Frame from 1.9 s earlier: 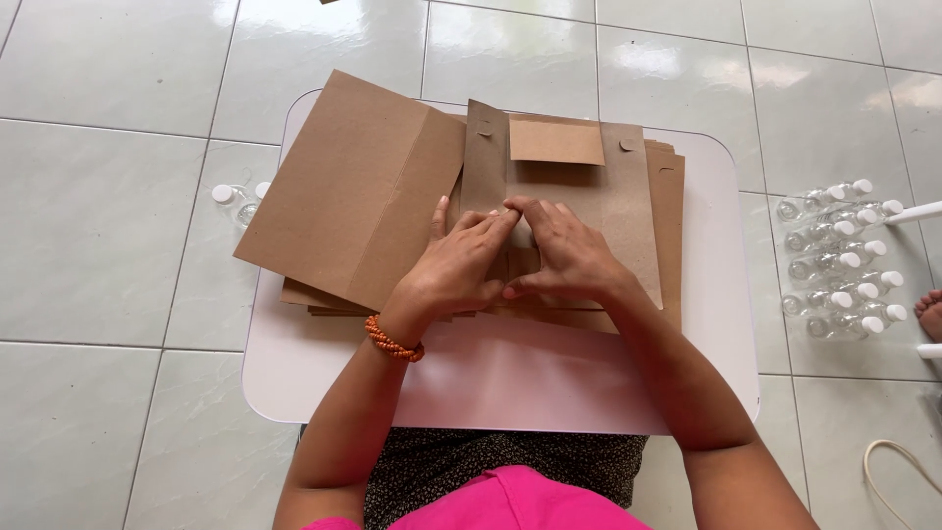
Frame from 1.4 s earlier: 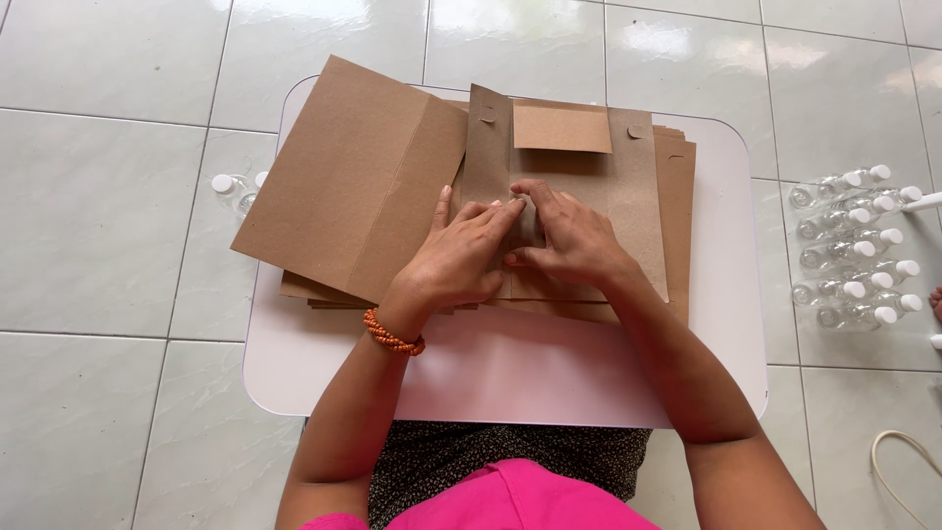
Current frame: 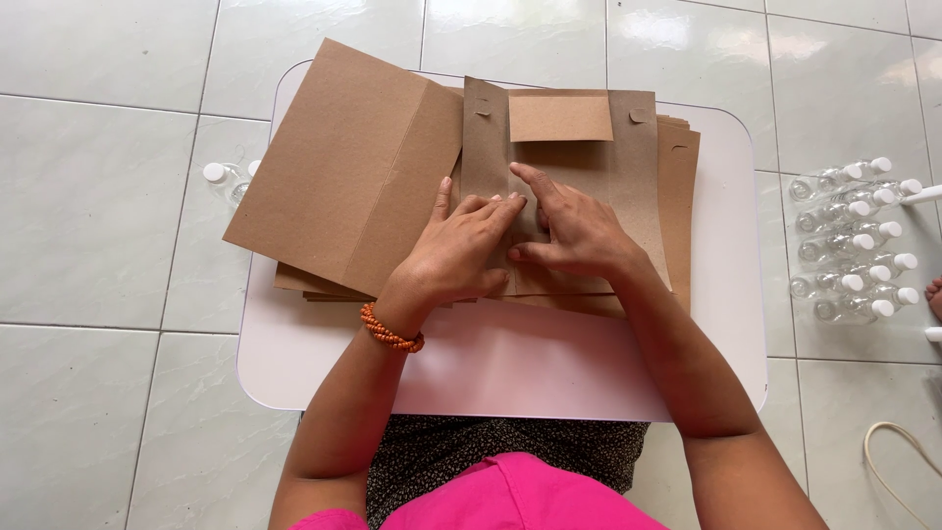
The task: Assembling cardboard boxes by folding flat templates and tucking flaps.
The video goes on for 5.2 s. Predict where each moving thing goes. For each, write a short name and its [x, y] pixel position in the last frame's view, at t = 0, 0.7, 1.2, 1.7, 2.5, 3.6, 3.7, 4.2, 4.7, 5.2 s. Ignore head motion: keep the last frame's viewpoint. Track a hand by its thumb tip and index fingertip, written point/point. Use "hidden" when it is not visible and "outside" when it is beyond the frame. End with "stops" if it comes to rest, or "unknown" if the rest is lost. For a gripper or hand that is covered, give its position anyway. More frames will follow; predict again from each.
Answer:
brown cardboard box template with folded flaps: [561, 191] [561, 192] [563, 197] [572, 217] [547, 219] [533, 188] stops
left hand: [499, 281]/[518, 201] [500, 282]/[517, 204] [527, 296]/[539, 227] [550, 308]/[584, 281] [446, 215]/[469, 228] [503, 242]/[531, 195] [505, 243]/[532, 210] [586, 315]/[578, 262] [632, 335]/[616, 261] [553, 340]/[513, 255]
right hand: [514, 258]/[513, 165] [520, 263]/[519, 168] [541, 205]/[535, 160] [686, 135]/[678, 119] [678, 149]/[667, 129] [597, 208]/[615, 151] [598, 204]/[614, 151] [589, 223]/[608, 146] stops

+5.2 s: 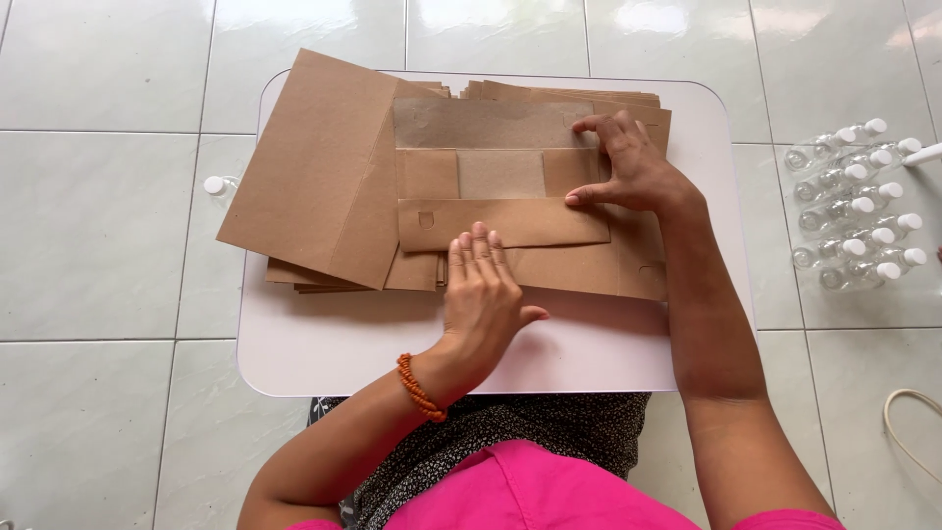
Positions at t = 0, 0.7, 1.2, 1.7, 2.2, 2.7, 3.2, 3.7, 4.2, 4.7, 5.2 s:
left hand: [540, 320]/[493, 239] [495, 308]/[420, 244] [585, 319]/[528, 245] [640, 286]/[603, 237] [584, 344]/[524, 242] [530, 338]/[454, 250] [513, 332]/[427, 253] [633, 335]/[574, 244] [607, 339]/[565, 238] [517, 330]/[454, 250] [547, 295]/[545, 231]

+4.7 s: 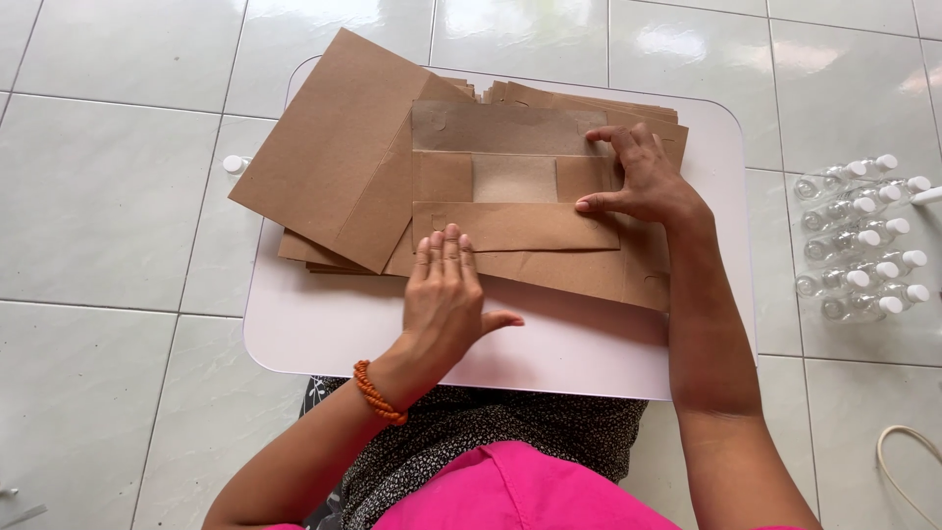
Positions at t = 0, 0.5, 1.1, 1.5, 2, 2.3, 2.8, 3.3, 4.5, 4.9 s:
brown cardboard box template with folded flaps: [514, 178] [515, 179] [510, 177] [524, 169] [518, 195] [518, 206] [526, 206] [527, 196] [518, 186] [522, 187]
left hand: [520, 327]/[466, 242] [552, 295]/[557, 231] [536, 245]/[571, 222] [578, 168]/[573, 182] [440, 132]/[463, 122] [460, 103]/[480, 89] [520, 245]/[533, 130] [514, 221]/[533, 166] [635, 330]/[609, 231] [598, 319]/[550, 227]
right hand: [575, 211]/[591, 136] [576, 213]/[591, 138] [591, 178]/[605, 139] [646, 125]/[633, 126] [697, 121]/[626, 103] [600, 168]/[601, 145] [600, 167]/[603, 142] [595, 175]/[599, 152] [570, 208]/[593, 145] [572, 211]/[595, 146]

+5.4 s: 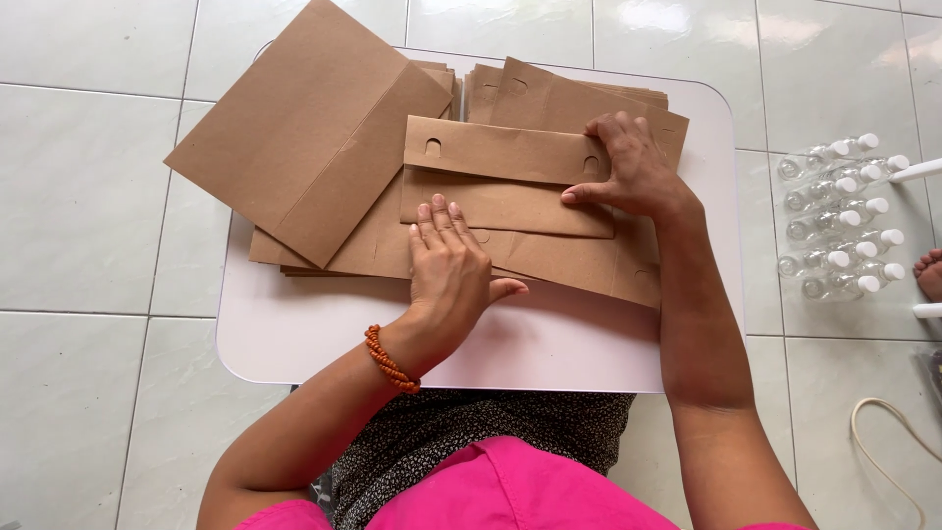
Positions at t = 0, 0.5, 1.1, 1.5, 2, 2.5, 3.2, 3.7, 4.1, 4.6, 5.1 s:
brown cardboard box template with folded flaps: [508, 180] [508, 180] [508, 177] [507, 181] [506, 181] [508, 179] [510, 182] [510, 183] [511, 193] [530, 183] [525, 185]
left hand: [520, 294]/[449, 209] [503, 301]/[432, 209] [603, 313]/[551, 250] [629, 317]/[575, 247] [641, 330]/[617, 222] [590, 314]/[531, 221] [523, 297]/[446, 222] [523, 307]/[469, 231] [533, 293]/[481, 207] [585, 219]/[548, 135] [497, 224]/[498, 161]
right hand: [561, 204]/[585, 134] [563, 202]/[586, 135] [561, 203]/[586, 146] [563, 198]/[584, 143] [563, 202]/[583, 141] [565, 204]/[584, 147] [565, 207]/[583, 147] [562, 197]/[592, 150] [596, 167]/[592, 174] [562, 208]/[592, 213] [565, 219]/[583, 242]

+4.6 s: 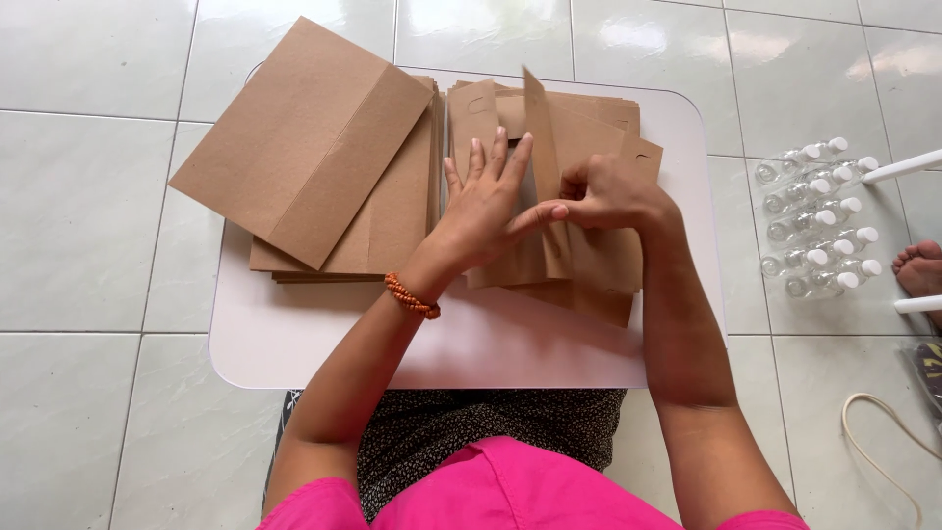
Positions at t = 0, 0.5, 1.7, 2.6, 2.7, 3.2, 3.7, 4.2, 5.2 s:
brown cardboard box template with folded flaps: [512, 184] [507, 185] [478, 161] [474, 157] stops
left hand: [564, 215]/[527, 139] [482, 224]/[481, 164] [534, 225]/[510, 192] [535, 222]/[521, 198] [532, 222]/[524, 202] [529, 225]/[533, 199] [528, 223]/[523, 181] [534, 232]/[531, 190] [530, 227]/[532, 221]
right hand: [543, 207]/[572, 212] [546, 216]/[564, 238] [558, 203]/[558, 221] [552, 200]/[559, 219] [549, 203]/[559, 222] [545, 197]/[554, 222] stops

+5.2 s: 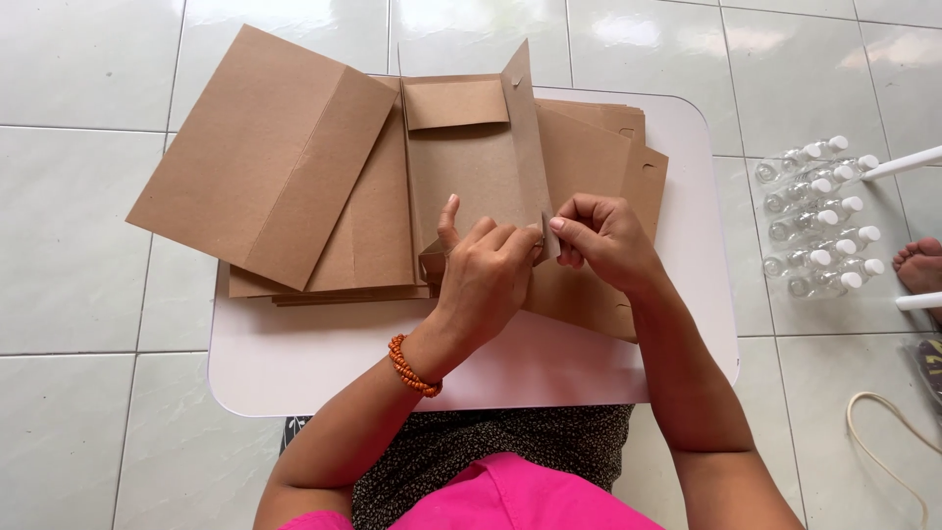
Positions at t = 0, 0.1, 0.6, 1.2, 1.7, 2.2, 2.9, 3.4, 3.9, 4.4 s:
brown cardboard box template with folded flaps: [469, 174] [469, 174] [470, 177] [500, 180] [498, 199] [469, 215] [461, 238] [458, 233] stops
left hand: [537, 245]/[538, 239] [536, 245]/[537, 241] [546, 246]/[544, 242] [499, 251]/[535, 245] [514, 260]/[513, 266] [552, 249]/[546, 247] [560, 271]/[561, 275] [552, 264]/[558, 269] [553, 262]/[564, 262] [554, 271]/[562, 271]
right hand: [555, 221]/[555, 236] [555, 222]/[553, 236] [548, 224]/[546, 245] [597, 203]/[587, 215] [598, 165]/[619, 162] [610, 287]/[614, 293] [577, 279]/[566, 298] [567, 291]/[568, 292] [563, 292]/[563, 292] [562, 289]/[560, 294]

